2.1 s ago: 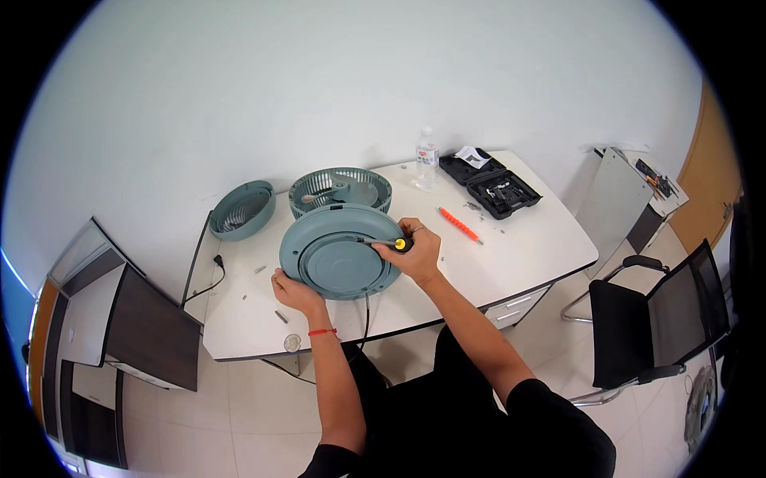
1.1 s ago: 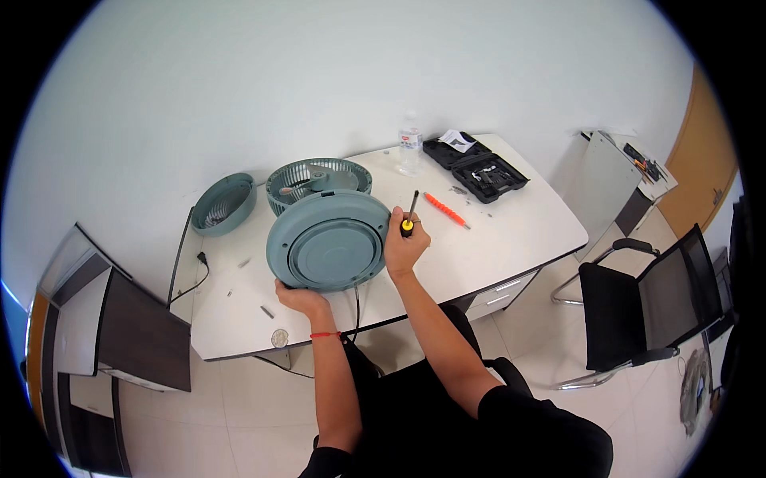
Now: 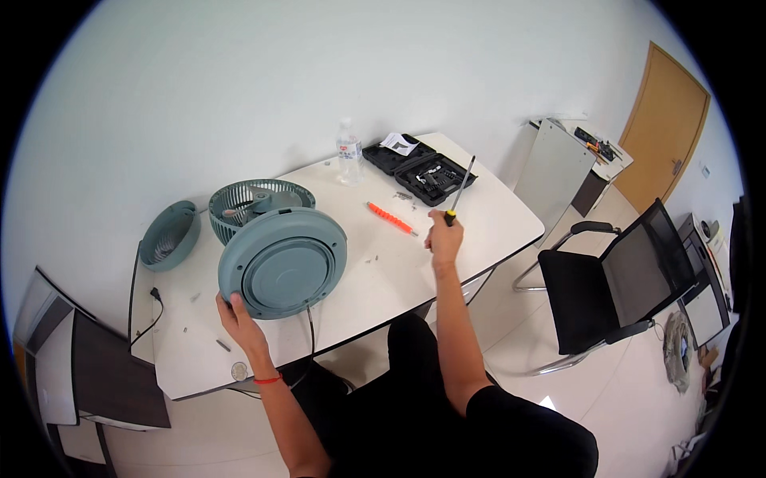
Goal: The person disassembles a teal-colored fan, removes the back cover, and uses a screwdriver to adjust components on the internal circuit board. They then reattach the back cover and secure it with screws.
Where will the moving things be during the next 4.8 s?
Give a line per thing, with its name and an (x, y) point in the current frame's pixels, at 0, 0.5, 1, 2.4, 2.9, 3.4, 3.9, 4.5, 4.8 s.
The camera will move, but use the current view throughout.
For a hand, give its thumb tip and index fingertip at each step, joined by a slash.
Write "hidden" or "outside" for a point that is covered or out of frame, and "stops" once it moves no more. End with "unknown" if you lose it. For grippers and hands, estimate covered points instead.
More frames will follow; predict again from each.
black and yellow screwdriver: (451, 213) (420, 184) (396, 184) (367, 362) (375, 371) (378, 368) (382, 365) (385, 355) (378, 345)
small silver screw: hidden hidden hidden (296, 312) (303, 310) (308, 307) (314, 308) (320, 292) (316, 277)
left hand: (225, 297)/(229, 286) (230, 297)/(234, 289) (224, 313)/(218, 296) (288, 313)/(299, 311) (290, 308)/(304, 307) (296, 309)/(311, 307) (302, 306)/(315, 304) (320, 298)/(332, 298) (312, 282)/(323, 282)
right hand: (431, 211)/(426, 219) (411, 193)/(415, 191) (396, 193)/(403, 187) (371, 373)/(369, 356) (381, 384)/(381, 366) (383, 383)/(385, 364) (387, 378)/(391, 361) (389, 370)/(395, 351) (399, 382)/(400, 352)

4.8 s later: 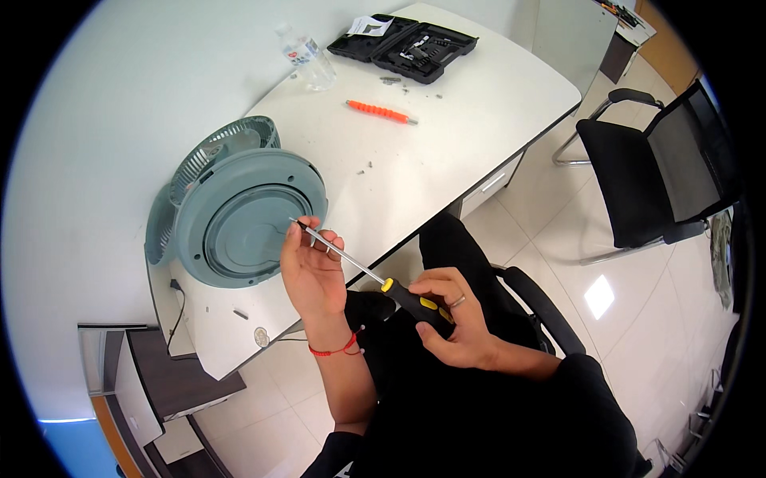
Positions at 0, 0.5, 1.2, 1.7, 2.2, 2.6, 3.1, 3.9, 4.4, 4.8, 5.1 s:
black and yellow screwdriver: (387, 284) (396, 291) (383, 278) (374, 271) (366, 261) (365, 257) (356, 254) (344, 247) (340, 243) (337, 239) (334, 239)
small silver screw: (293, 220) (301, 217) (302, 199) (295, 192) (291, 184) (289, 184) (289, 179) (293, 180) hidden hidden hidden
left hand: (290, 228)/(305, 221) (297, 223)/(308, 218) (304, 208)/(311, 207) (298, 202)/(301, 199) (292, 195)/(295, 190) (287, 188)/(293, 187) stops
right hand: (422, 325)/(415, 291) (427, 333)/(421, 304) (409, 324)/(409, 309) (399, 316)/(400, 305) (394, 309)/(395, 297) (393, 304)/(393, 292) (388, 303)/(387, 295) (373, 301)/(377, 291) (360, 300)/(371, 287) (356, 296)/(369, 283) (355, 294)/(366, 281)

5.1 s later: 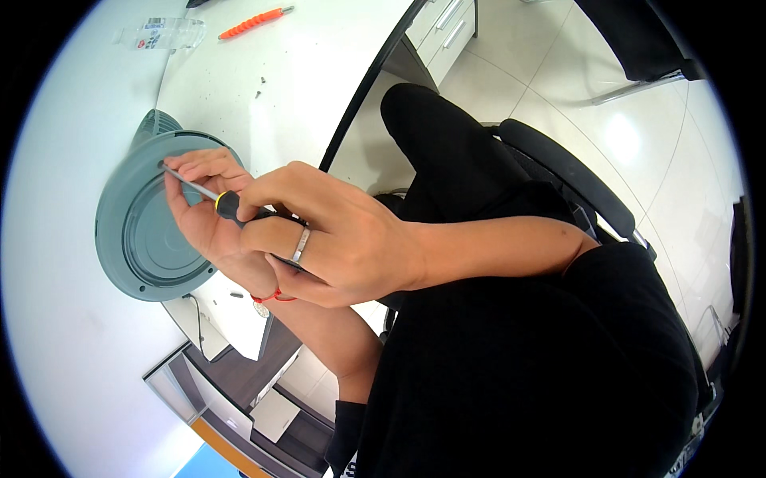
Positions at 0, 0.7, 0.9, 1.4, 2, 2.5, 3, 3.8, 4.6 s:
teal fan with round base: (166, 212) (166, 212) (166, 212) (166, 212) (166, 212) (166, 212) (166, 212) (166, 212) (189, 188)
black and yellow screwdriver: (221, 202) (215, 204) (213, 205) (217, 204) (217, 192) (208, 188) (212, 188) (207, 189) (230, 149)
left hand: (168, 173)/(171, 167) (172, 174)/(175, 176) (173, 178)/(175, 166) (178, 193)/(181, 165) (180, 183)/(185, 164) (185, 190)/(192, 165) (185, 195)/(195, 156) (182, 189)/(198, 166) (178, 278)/(177, 266)
right hand: (274, 253)/(250, 247) (286, 269)/(250, 253) (289, 263)/(257, 259) (285, 275)/(255, 218) (289, 250)/(251, 189) (271, 252)/(246, 186) (281, 241)/(247, 180) (278, 251)/(248, 190) (315, 158)/(300, 84)

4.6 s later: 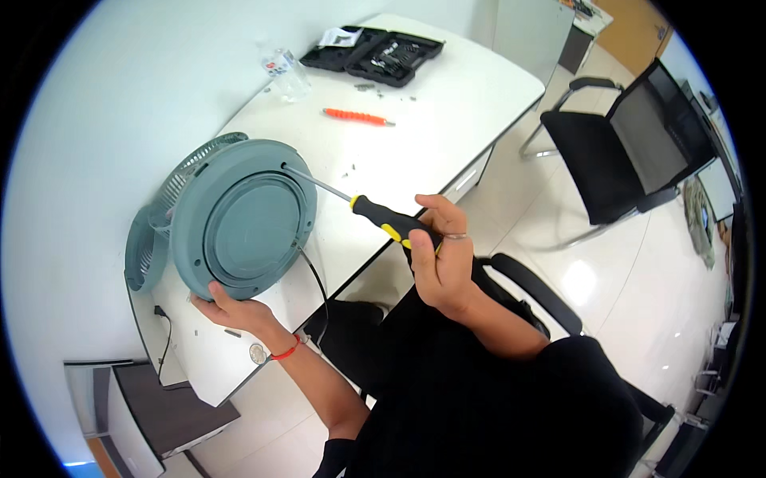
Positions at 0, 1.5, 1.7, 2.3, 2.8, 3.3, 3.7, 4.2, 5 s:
teal fan with round base: (238, 215) (231, 220) (230, 220) (232, 219) (233, 220) (234, 220) (221, 229) (215, 230) (209, 232)
black and yellow screwdriver: (356, 203) (365, 168) (364, 168) (363, 165) (360, 164) (337, 188) (333, 206) stops
left hand: (206, 283)/(199, 274) (230, 283)/(223, 276) (231, 283)/(223, 275) (234, 277)/(222, 273) (233, 276)/(221, 272) (205, 289)/(200, 281) (190, 296)/(176, 281) (186, 298)/(174, 281) (181, 300)/(169, 283)
right hand: (408, 237)/(431, 190) (420, 181)/(462, 133) (422, 177)/(455, 135) (421, 171)/(449, 123) (418, 180)/(441, 133) (388, 228)/(407, 174) (360, 262)/(366, 214) (360, 263)/(365, 210) (351, 266)/(360, 218)

